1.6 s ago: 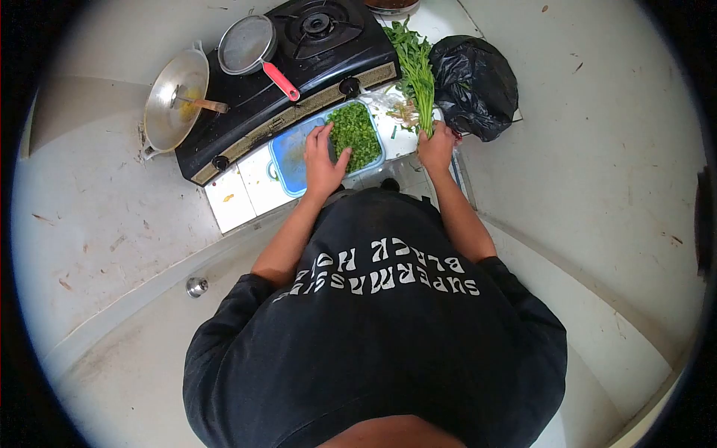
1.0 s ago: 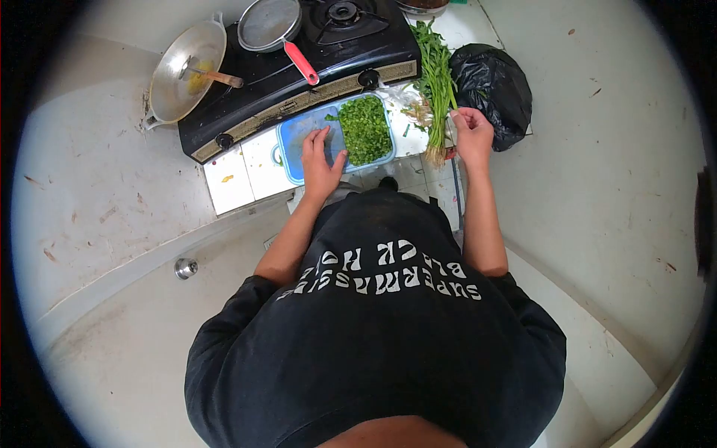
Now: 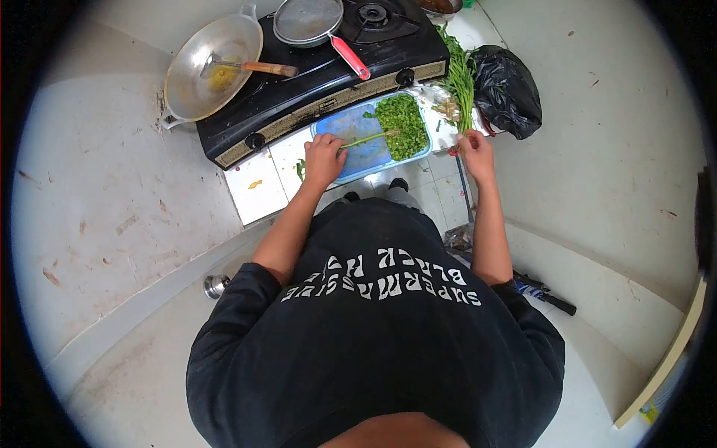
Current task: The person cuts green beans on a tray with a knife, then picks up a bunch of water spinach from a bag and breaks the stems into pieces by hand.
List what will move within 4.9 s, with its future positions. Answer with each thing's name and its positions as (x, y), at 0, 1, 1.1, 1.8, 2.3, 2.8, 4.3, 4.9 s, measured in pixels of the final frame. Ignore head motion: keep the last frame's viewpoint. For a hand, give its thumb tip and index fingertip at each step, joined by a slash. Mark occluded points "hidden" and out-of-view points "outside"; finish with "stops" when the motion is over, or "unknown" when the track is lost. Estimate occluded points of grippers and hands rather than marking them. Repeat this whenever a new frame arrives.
knife with dark red handle: (485, 121) (484, 110) (485, 114) (396, 137) (379, 149) (377, 149) (420, 145) (487, 141)
left hand: (346, 152)/(346, 144) (367, 141)/(366, 132) (366, 141)/(366, 134) (368, 142)/(365, 139) (368, 140)/(364, 139) (368, 141)/(366, 140) (380, 140)/(380, 132) (438, 120)/(432, 101)
right hand: (458, 136)/(461, 134) (479, 116)/(485, 114) (482, 123)/(488, 126) (403, 157)/(401, 165) (388, 167)/(390, 178) (386, 167)/(390, 177) (425, 163)/(418, 179) (485, 160)/(476, 174)

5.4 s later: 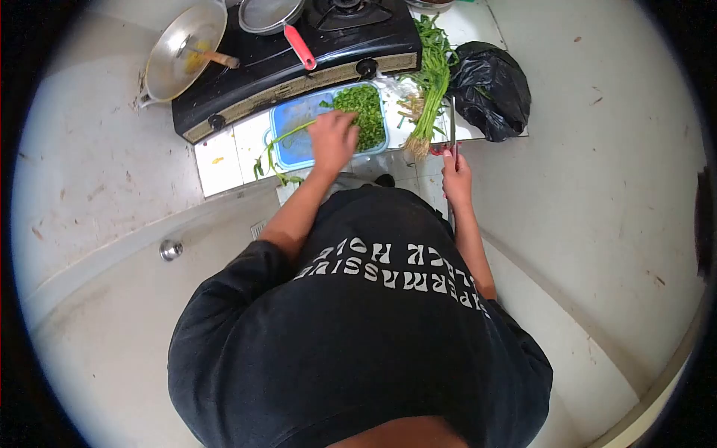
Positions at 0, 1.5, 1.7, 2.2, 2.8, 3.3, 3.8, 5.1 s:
knife with dark red handle: (453, 134) (459, 149) (460, 146) (465, 132) (417, 150) (392, 159) (380, 161) (324, 148)
leafy water spinach stalk: hidden hidden (422, 97) (368, 70) (177, 88) (156, 200) (260, 143) (257, 141)
left hand: (356, 131)/(353, 116) (416, 124)/(411, 119) (406, 116)/(407, 106) (360, 80)/(385, 60) (173, 120)/(177, 90) (128, 151)/(127, 137) (303, 141)/(305, 119) (308, 135)/(307, 134)
right hand: (445, 154)/(442, 159) (451, 164)/(449, 172) (452, 160)/(451, 168) (455, 145)/(449, 152) (404, 161)/(400, 169) (380, 171)/(378, 179) (369, 181)/(369, 187) (325, 157)/(335, 170)

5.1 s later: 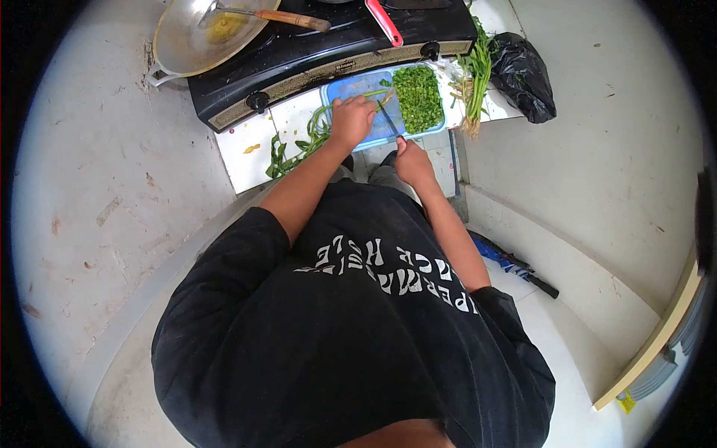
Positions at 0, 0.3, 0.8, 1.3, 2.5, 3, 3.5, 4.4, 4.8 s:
knife with dark red handle: (393, 128) (394, 135) (437, 138) (474, 138) (456, 144) (467, 144) (490, 146) (484, 136) (470, 131)
leafy water spinach stalk: (338, 103) (338, 103) (338, 103) (338, 103) (347, 100) (354, 99) (348, 102) stops
leafy water spinach stalk: (329, 121) (329, 122) (337, 122) (337, 122) hidden (350, 106) (345, 116) stops
left hand: (373, 114)/(371, 114) (371, 112)/(368, 110) (386, 106)/(383, 101) (448, 93)/(450, 84) (377, 101)/(373, 97) (394, 105)/(392, 93) (464, 113)/(470, 110) (466, 105)/(463, 101) (401, 124)/(398, 122)
right hand: (401, 137)/(403, 150) (402, 148)/(404, 159) (444, 153)/(436, 168) (478, 155)/(465, 169) (457, 163)/(444, 174) (469, 162)/(457, 171) (490, 161)/(479, 171) (487, 144)/(480, 151) (479, 143)/(472, 147)

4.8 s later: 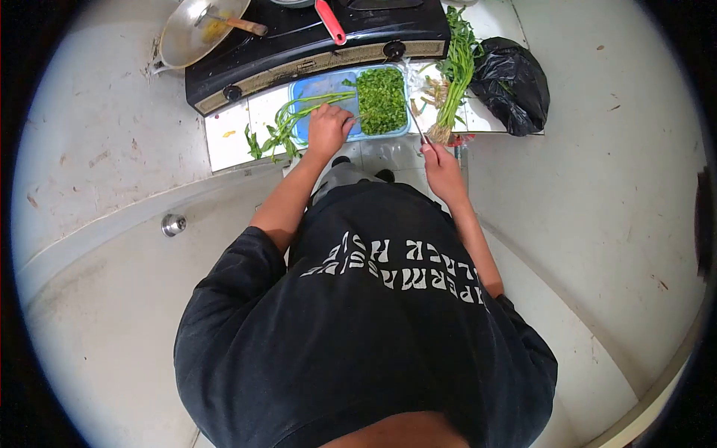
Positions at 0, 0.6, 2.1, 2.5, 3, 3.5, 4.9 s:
knife with dark red handle: (421, 133) (361, 138) (395, 146) (417, 153) (400, 140) (377, 152) (361, 147)
leafy water spinach stalk: (309, 99) (309, 99) (309, 99) (309, 99) (309, 98) (304, 103) (291, 99)
leafy water spinach stalk: (307, 111) (307, 111) (307, 111) (307, 111) (302, 105) (294, 110) (270, 107)
left hand: (352, 123)/(350, 121) (342, 123)/(341, 120) (372, 111)/(373, 107) (345, 105)/(347, 97) (328, 114)/(326, 110) (336, 106)/(338, 100) (321, 112)/(321, 108)
right hand: (428, 147)/(426, 152) (373, 151)/(381, 160) (393, 169)/(389, 174) (413, 174)/(406, 181) (399, 163)/(396, 170) (379, 170)/(377, 175) (361, 159)/(365, 164)

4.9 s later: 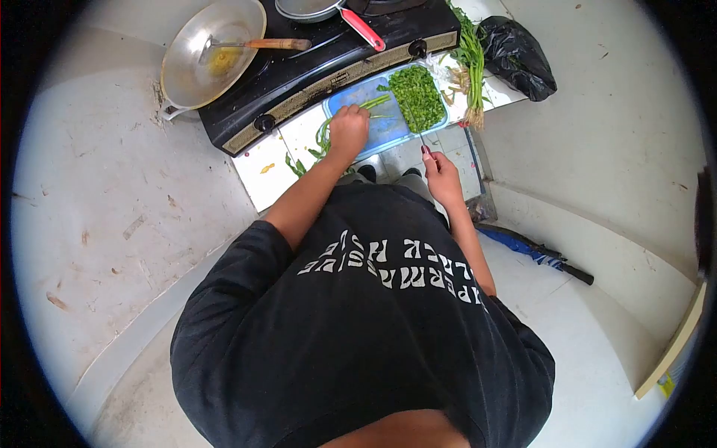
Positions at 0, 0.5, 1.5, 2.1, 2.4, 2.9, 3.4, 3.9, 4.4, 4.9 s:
knife with dark red handle: (423, 144) (459, 98) (439, 88) (429, 69) stops
leafy water spinach stalk: (341, 122) (374, 138) stops
short thin green stem piece: (376, 116) (366, 130) (367, 68) (375, 57) (373, 52) (406, 106) (422, 112) (420, 106) (435, 80) (386, 78)
left hand: (366, 121)/(365, 117) (367, 116)/(362, 102) (377, 87)/(366, 79) (384, 76)/(376, 66) (386, 70)/(375, 61) (405, 96)/(393, 80) (417, 102)/(403, 81) (406, 112)/(398, 88) (349, 87)/(343, 68) (373, 86)/(372, 88)
right hand: (425, 156)/(425, 161) (460, 113)/(464, 114) (450, 106)/(453, 98) (438, 86)/(440, 80) (414, 93)/(412, 89) (426, 101)/(425, 98) (436, 105)/(434, 102) (438, 107)/(436, 103) (443, 83)/(441, 81) (400, 79)/(399, 80)

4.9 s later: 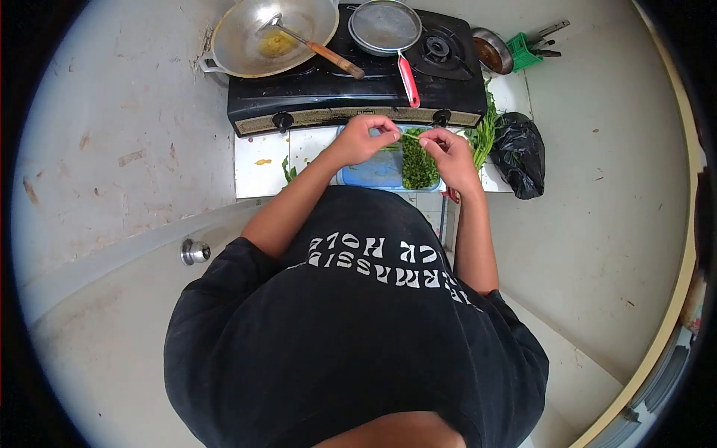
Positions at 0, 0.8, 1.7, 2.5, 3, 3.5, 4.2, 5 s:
leafy water spinach stalk: (354, 151) (354, 151) (354, 150) (338, 147) (351, 138) (371, 135) (354, 138) (403, 148)
leafy water spinach stalk: (352, 167) (352, 167) (351, 157) (359, 150) (359, 150) (359, 150) (359, 150) hidden
short thin green stem piece: (410, 136) (373, 130) (381, 128) (381, 128) hidden hidden hidden hidden
left hand: (398, 138)/(395, 138) (366, 137)/(365, 133) (359, 161)/(359, 152) (336, 155)/(334, 148) (353, 145)/(350, 136) (371, 144)/(368, 137) (354, 144)/(351, 141) (398, 156)/(394, 153)
right hand: (422, 142)/(420, 142) (384, 131)/(384, 123) (407, 147)/(415, 142) (392, 146)/(386, 134) (385, 134)/(386, 126) (385, 136)/(384, 137) (398, 137)/(400, 125) (424, 159)/(424, 152)

